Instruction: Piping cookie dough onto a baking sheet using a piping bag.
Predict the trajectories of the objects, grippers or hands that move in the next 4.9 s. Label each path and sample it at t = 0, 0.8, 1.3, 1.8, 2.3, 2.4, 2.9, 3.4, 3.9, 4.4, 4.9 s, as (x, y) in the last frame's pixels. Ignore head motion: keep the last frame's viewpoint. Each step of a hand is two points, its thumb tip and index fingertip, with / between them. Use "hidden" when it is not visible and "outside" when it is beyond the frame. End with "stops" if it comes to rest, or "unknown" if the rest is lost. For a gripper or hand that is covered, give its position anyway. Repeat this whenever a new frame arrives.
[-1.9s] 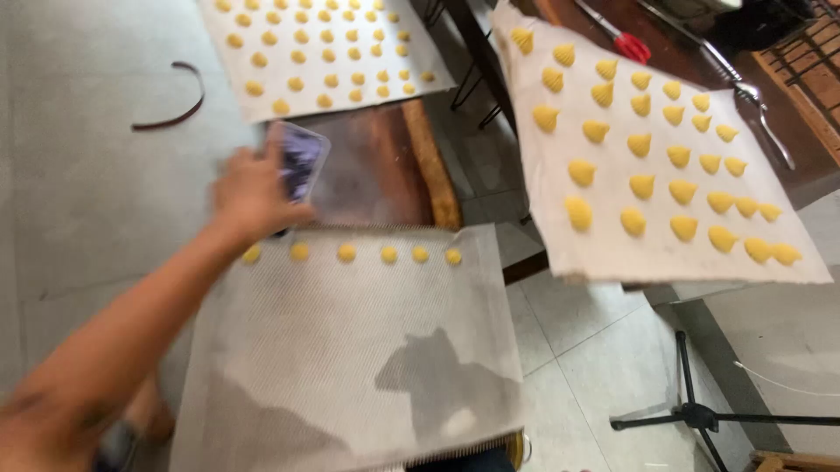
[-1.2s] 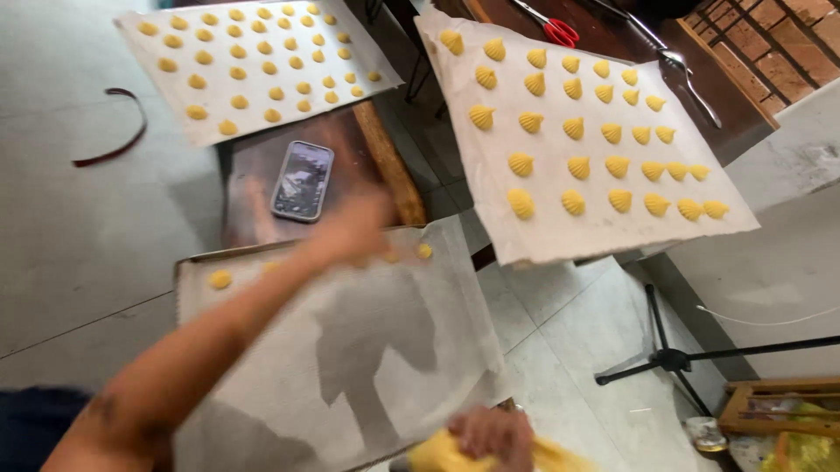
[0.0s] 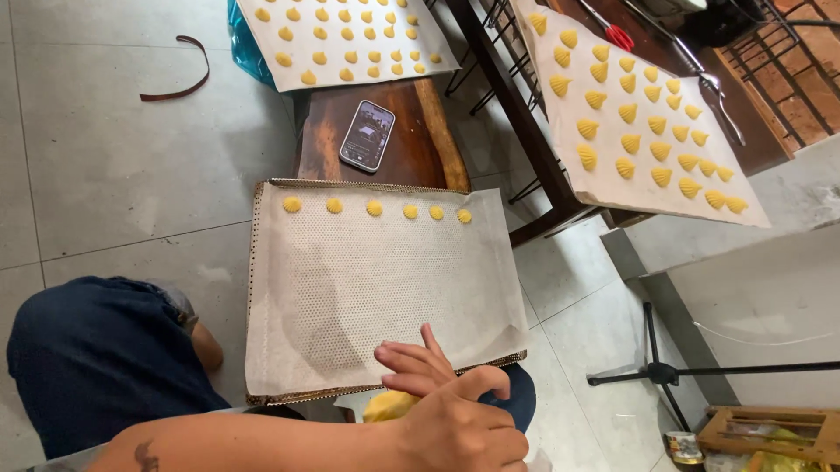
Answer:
piping bag of yellow dough: (394, 408) (395, 385) (411, 378) (461, 408) (473, 418) (478, 420) (486, 431) (498, 429) (472, 405) (481, 300) (407, 235)
left hand: (518, 457)/(485, 452) (501, 459)/(479, 465) (470, 416)/(461, 411) (341, 290)/(306, 260) (389, 282)/(367, 244) (402, 283)/(382, 245) (451, 285)/(441, 251) (388, 327)/(375, 305) (283, 302)/(264, 263) (274, 256)/(239, 230) (279, 260)/(255, 228)
right hand: (416, 387)/(393, 375) (393, 359)/(349, 346) unknown

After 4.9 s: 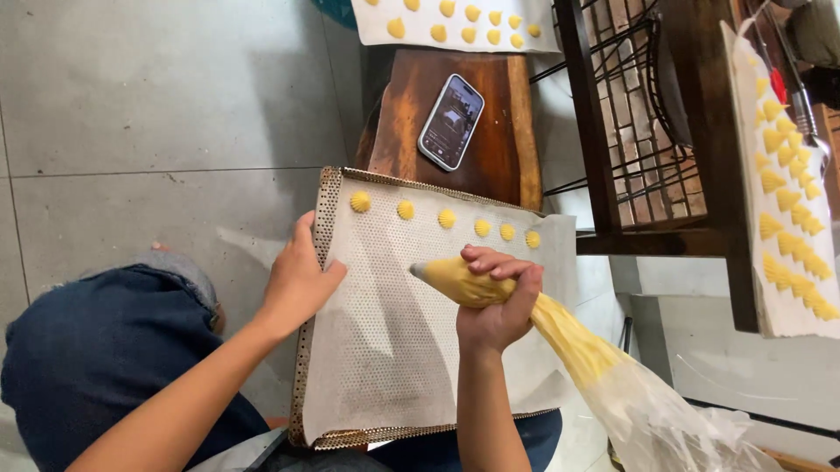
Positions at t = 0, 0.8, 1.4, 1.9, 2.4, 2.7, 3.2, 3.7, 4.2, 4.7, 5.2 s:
piping bag of yellow dough: (532, 305) (494, 260) (480, 250) (470, 247) (469, 249) (469, 249) (524, 250) (533, 263) (534, 259) (534, 261) (598, 288)
right hand: (540, 271)/(501, 277) (483, 214)/(449, 231) (464, 202)/(432, 223) (451, 196)/(424, 221) (450, 194)/(424, 220) (449, 193)/(424, 220) (520, 207)/(486, 224) (530, 223)/(499, 241) (526, 218)/(496, 237) (526, 219)/(497, 239) (609, 256)/(572, 266)

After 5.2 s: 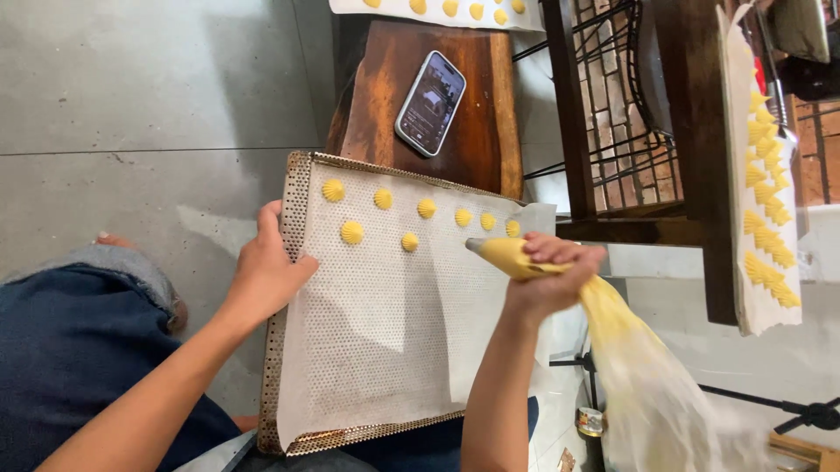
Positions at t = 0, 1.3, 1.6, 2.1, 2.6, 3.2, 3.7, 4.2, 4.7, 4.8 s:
piping bag of yellow dough: (588, 286) (559, 274) (610, 304) (575, 281) (569, 277) (601, 302) (595, 298) (578, 281) stops
perforated baking tray lined with parchment: (409, 302) (407, 308) (405, 306) (406, 308) (404, 308) (398, 307) (382, 304) stops
left hand: (310, 256)/(282, 206) (308, 261)/(280, 209) (308, 260)/(279, 207) (307, 260)/(278, 206) (304, 262)/(273, 208) (299, 259)/(270, 206) (285, 250)/(257, 194) stops
right hand: (600, 254)/(563, 263) (557, 236)/(530, 254) (621, 272)/(583, 275) (579, 247)/(551, 257) (574, 241)/(547, 255) (604, 269)/(577, 275) (603, 268)/(572, 273) (585, 253)/(558, 262) stops

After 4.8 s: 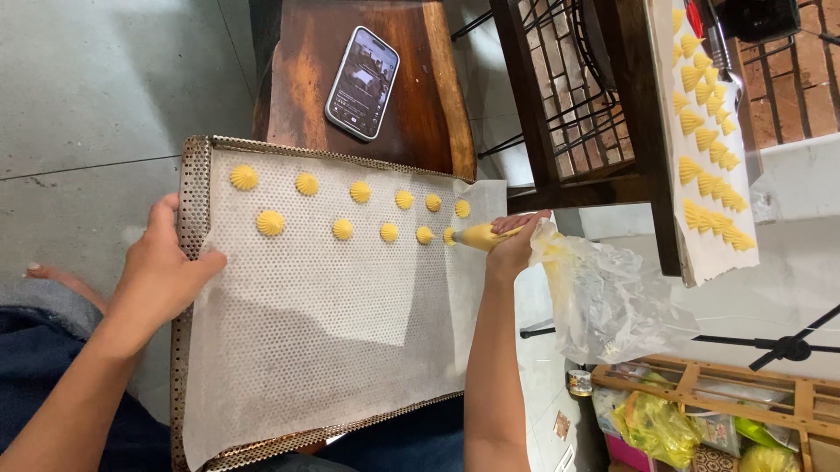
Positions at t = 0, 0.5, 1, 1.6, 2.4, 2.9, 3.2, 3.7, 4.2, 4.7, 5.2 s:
piping bag of yellow dough: (542, 241) (583, 272) (619, 328) (594, 405) (577, 397) (580, 397) (575, 394) (571, 380) (559, 363) (464, 319) (346, 233)
perforated baking tray lined with parchment: (345, 295) (344, 295) (338, 285) (338, 285) (338, 285) (338, 285) (338, 285) (338, 285) (344, 275) (346, 267) (336, 258)
left hand: (219, 255)/(180, 199) (217, 256)/(177, 200) (303, 264)/(291, 217) (460, 253)/(463, 230) (466, 287)/(462, 222) (463, 292)/(466, 260) (468, 333)/(477, 271) (461, 337)/(457, 325) (205, 281)/(143, 220) (228, 267)/(182, 199) (226, 256)/(181, 193)
right hand: (547, 213)/(521, 228) (587, 241)/(561, 249) (629, 300)/(611, 313) (615, 385)/(599, 404) (603, 378)/(588, 397) (608, 383)/(591, 401) (608, 383)/(591, 399) (608, 374)/(590, 382) (607, 352)/(556, 357) (486, 288)/(435, 292) (336, 183)/(308, 208)

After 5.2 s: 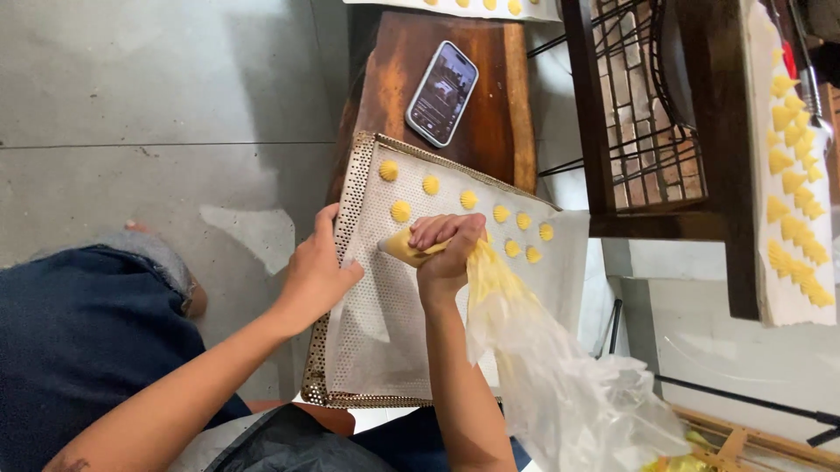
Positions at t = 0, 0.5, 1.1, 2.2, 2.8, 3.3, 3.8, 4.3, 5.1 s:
piping bag of yellow dough: (483, 262) (471, 254) (474, 255) (518, 272) (519, 271) (581, 302) (586, 324) (560, 294) (556, 282)
right hand: (485, 221)/(450, 236) (466, 207)/(437, 233) (468, 210)/(439, 234) (520, 231)/(486, 251) (520, 229)/(487, 252) (601, 275)/(554, 269) (588, 292)/(566, 292) (565, 267)/(531, 272) (553, 250)/(521, 267)

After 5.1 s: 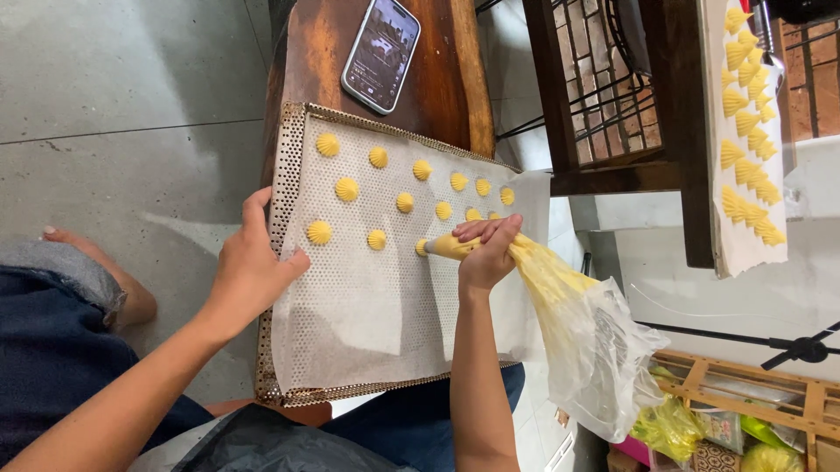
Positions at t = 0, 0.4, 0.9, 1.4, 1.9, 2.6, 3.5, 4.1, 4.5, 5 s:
piping bag of yellow dough: (525, 252) (525, 252) (587, 282) (551, 268) (551, 267) (590, 295) (568, 276) (568, 278) (599, 312) (583, 286)
right hand: (520, 218)/(488, 238) (521, 220)/(490, 240) (593, 251)/(559, 258) (550, 236)/(521, 253) (550, 236)/(520, 252) (598, 266)/(567, 271) (569, 244)/(538, 261) (571, 247)/(540, 263) (611, 287)/(588, 288) (589, 256)/(555, 263)

